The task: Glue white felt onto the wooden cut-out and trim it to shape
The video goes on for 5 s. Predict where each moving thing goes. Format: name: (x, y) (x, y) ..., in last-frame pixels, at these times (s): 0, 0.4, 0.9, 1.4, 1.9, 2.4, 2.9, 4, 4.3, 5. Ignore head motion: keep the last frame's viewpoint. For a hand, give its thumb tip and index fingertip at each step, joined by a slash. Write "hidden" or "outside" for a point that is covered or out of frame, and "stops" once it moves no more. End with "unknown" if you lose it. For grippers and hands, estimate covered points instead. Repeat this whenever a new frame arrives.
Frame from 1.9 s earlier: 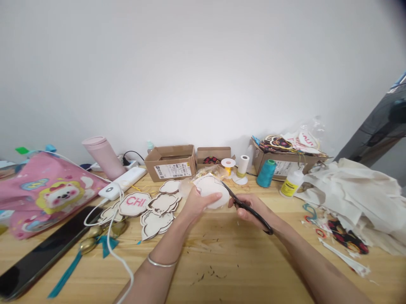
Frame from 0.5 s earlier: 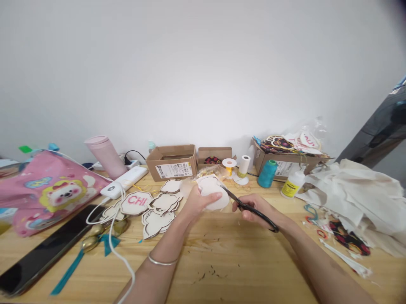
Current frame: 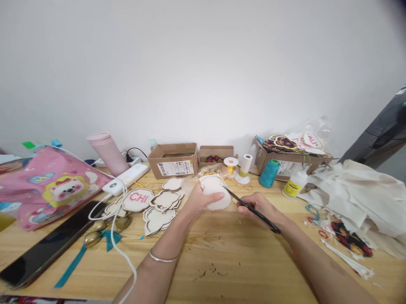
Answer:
left hand: (225, 194)/(221, 184) (224, 191)/(220, 184) (223, 193)/(220, 185) (225, 194)/(221, 187) (226, 195)/(221, 188) (225, 195)/(221, 187) (226, 196)/(221, 189) (226, 195)/(225, 191) stops
right hand: (236, 209)/(249, 215) (237, 209)/(247, 215) (243, 218)/(241, 217) (240, 211)/(244, 217) (236, 213)/(247, 216) (237, 216)/(242, 215) (237, 212)/(244, 216) (238, 217)/(243, 216) (241, 221)/(242, 215) (237, 217)/(244, 216)

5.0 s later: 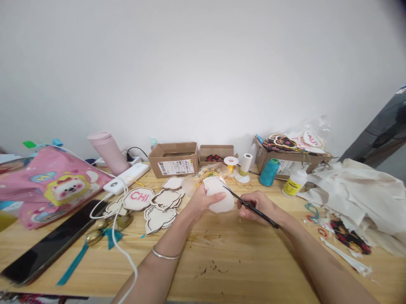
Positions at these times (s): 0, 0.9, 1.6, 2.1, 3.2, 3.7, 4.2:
white felt-covered wooden cut-out: (219, 194) (223, 189) (230, 183) (204, 169) (216, 181) stops
black scissors: (249, 206) (255, 193) (258, 193) (246, 199) stops
left hand: (227, 193)/(225, 188) (226, 193)/(232, 185) (226, 185)/(226, 180) (210, 175)/(207, 168) (225, 184)/(219, 173) (223, 184)/(215, 172) (222, 183)/(214, 173)
right hand: (237, 216)/(244, 214) (245, 183)/(239, 187) (241, 189)/(244, 182) (238, 201)/(231, 202) (235, 195)/(237, 206) (235, 196)/(237, 205) (230, 200)/(237, 206)

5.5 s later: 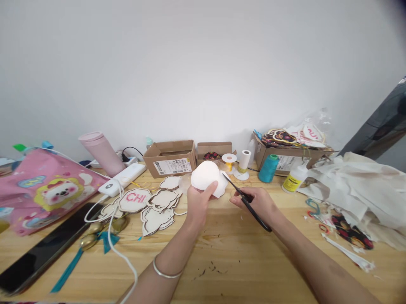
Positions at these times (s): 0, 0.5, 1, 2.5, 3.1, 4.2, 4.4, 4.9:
right hand: (230, 200)/(237, 203) (233, 199)/(240, 204) (236, 202)/(236, 208) (233, 201)/(245, 203) (234, 203)/(239, 201) (236, 200)/(241, 198) (236, 199)/(245, 199) (236, 200)/(248, 202)

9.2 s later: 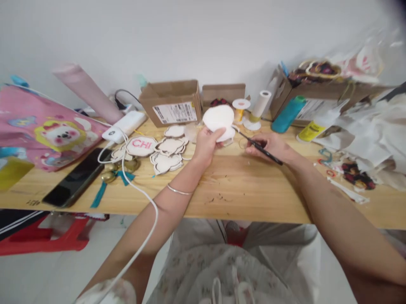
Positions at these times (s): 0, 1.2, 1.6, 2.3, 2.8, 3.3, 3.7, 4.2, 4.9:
white felt-covered wooden cut-out: hidden (217, 125) (217, 129) (217, 127) (220, 127) (220, 130) (218, 128) (227, 132) (227, 133)
black scissors: (256, 145) (254, 145) (256, 147) (261, 154) (256, 159) (265, 165) (247, 163) (255, 137) (257, 167)
right hand: (244, 149)/(251, 149) (246, 151)/(247, 151) (246, 152)/(248, 151) (247, 158)/(250, 157) (250, 162)/(251, 155) (251, 167)/(252, 163) (238, 162)/(245, 168) (239, 132)/(245, 132) (247, 164)/(252, 172)

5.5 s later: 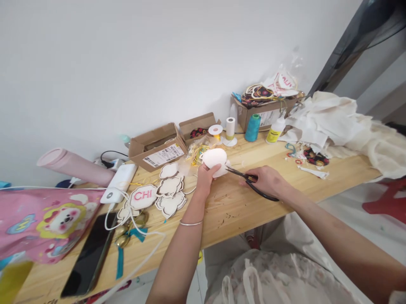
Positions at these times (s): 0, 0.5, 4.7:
white felt-covered wooden cut-out: (215, 161) (219, 162) (215, 175)
right hand: (241, 179)/(248, 183) (243, 181)/(253, 188) (245, 188)/(243, 179)

